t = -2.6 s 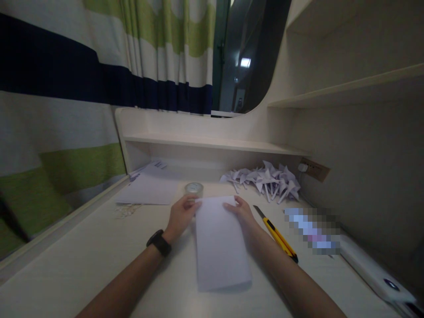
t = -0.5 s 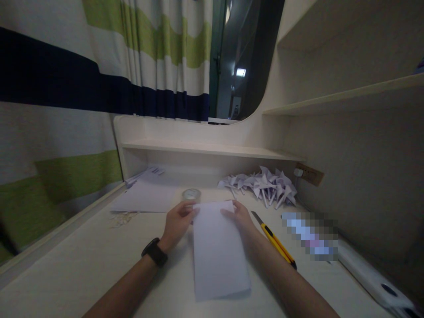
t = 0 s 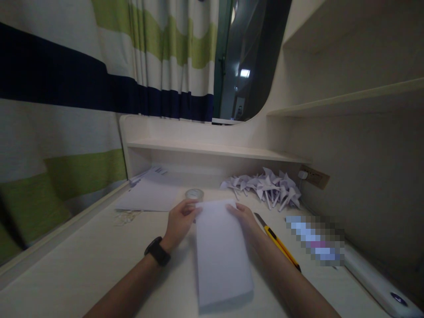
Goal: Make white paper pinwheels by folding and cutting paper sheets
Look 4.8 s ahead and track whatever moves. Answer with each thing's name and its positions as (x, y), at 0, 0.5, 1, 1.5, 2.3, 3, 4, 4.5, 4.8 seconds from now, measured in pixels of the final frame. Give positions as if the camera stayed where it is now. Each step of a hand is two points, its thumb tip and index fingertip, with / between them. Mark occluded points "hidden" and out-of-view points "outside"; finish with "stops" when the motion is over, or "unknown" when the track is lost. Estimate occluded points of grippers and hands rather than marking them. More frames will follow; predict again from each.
folded white paper sheet: (222, 250) (223, 205) (221, 204) (221, 205) (222, 206) (223, 210) (219, 211) (216, 209) (215, 212)
left hand: (202, 208)/(198, 203) (212, 178)/(209, 171) (210, 184)/(207, 184) (209, 181)/(207, 177) (208, 177)/(208, 173) (206, 176)/(208, 173) (205, 174)/(205, 172) (202, 173)/(202, 169) unknown
right hand: (227, 207)/(225, 208) (239, 182)/(237, 180) (233, 189)/(234, 189) (232, 188)/(233, 188) (236, 185)/(236, 184) (236, 183)/(235, 182) (241, 174)/(244, 180) (237, 174)/(236, 181) (235, 177)/(234, 183)

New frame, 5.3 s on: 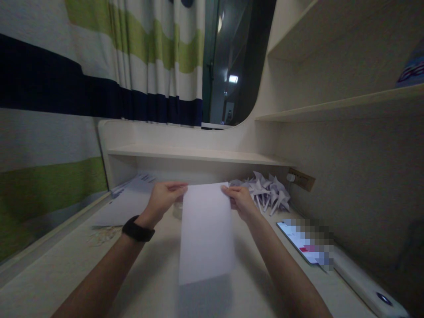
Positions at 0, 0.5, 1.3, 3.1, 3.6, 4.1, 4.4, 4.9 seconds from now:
folded white paper sheet: (207, 231) (201, 252) (201, 266) (195, 256) (200, 242) (199, 237) (202, 237) (203, 237)
left hand: (191, 189)/(190, 187) (184, 211)/(182, 211) (185, 221)/(186, 219) (180, 218)/(179, 220) (183, 212)/(185, 220) stops
right hand: (221, 187)/(223, 196) (212, 218)/(214, 223) (218, 216)/(218, 223) (210, 228)/(211, 233) (216, 218)/(214, 226) (215, 217)/(213, 226) (218, 215)/(216, 220) (223, 210)/(222, 216)

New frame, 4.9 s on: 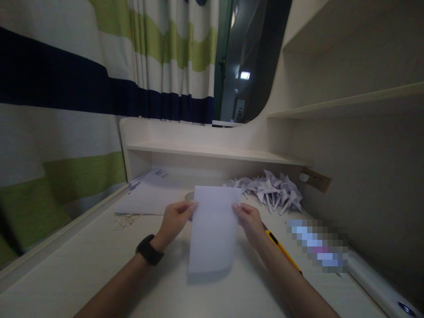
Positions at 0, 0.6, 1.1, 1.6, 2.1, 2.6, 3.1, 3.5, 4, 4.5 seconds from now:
folded white paper sheet: (214, 229) (217, 230) (217, 233) (215, 229) (210, 233) (207, 232) (206, 228) (210, 220) (208, 218) (208, 215)
left hand: (199, 204)/(199, 212) (200, 206)/(200, 214) (199, 196)/(200, 200) (195, 189)/(196, 192) (190, 193)/(190, 196) (188, 192)/(187, 196) (186, 190)/(186, 196) (199, 201)/(194, 212) (198, 199)/(194, 210) (196, 199)/(192, 209)
right hand: (234, 205)/(232, 211) (235, 205)/(234, 211) (235, 206)/(234, 214) (232, 206)/(232, 217) (227, 210)/(227, 222) (224, 213)/(226, 225) (224, 215)/(224, 224) (228, 211)/(227, 219) (225, 213)/(226, 222) (225, 215)/(228, 225)

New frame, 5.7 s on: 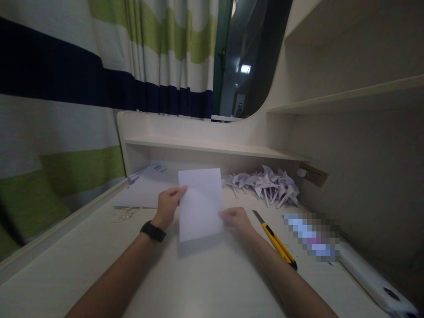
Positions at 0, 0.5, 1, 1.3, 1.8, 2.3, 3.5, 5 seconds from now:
folded white paper sheet: (201, 204) (199, 204) (196, 203) (196, 203) (196, 205) (201, 215) (204, 238) (204, 239)
left hand: (189, 188)/(184, 199) (187, 187)/(180, 200) (185, 188)/(180, 197) (185, 187)/(182, 195) (185, 188)/(179, 198) (192, 197)/(187, 205) (194, 217)/(192, 223) (197, 215)/(197, 219)
right hand: (219, 213)/(224, 222) (215, 213)/(222, 225) (213, 217)/(221, 226) (212, 220)/(222, 227) (211, 230)/(222, 230) (221, 237)/(222, 231) (209, 231)/(217, 217) (233, 217)/(230, 220)

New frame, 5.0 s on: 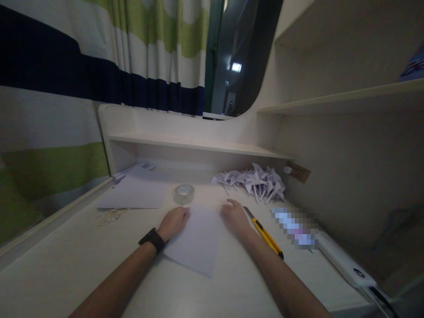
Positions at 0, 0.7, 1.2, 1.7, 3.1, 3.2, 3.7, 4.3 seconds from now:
left hand: (189, 213)/(189, 218) (189, 214)/(188, 218) (188, 216)/(190, 218) (187, 217)/(190, 218) (201, 307)/(209, 284) stops
right hand: (225, 214)/(222, 217) (213, 250)/(210, 236) (206, 273)/(205, 252) (211, 267)/(207, 261) (215, 263)/(219, 266) (212, 265)/(218, 267) (213, 260)/(216, 261) (227, 226)/(226, 227)

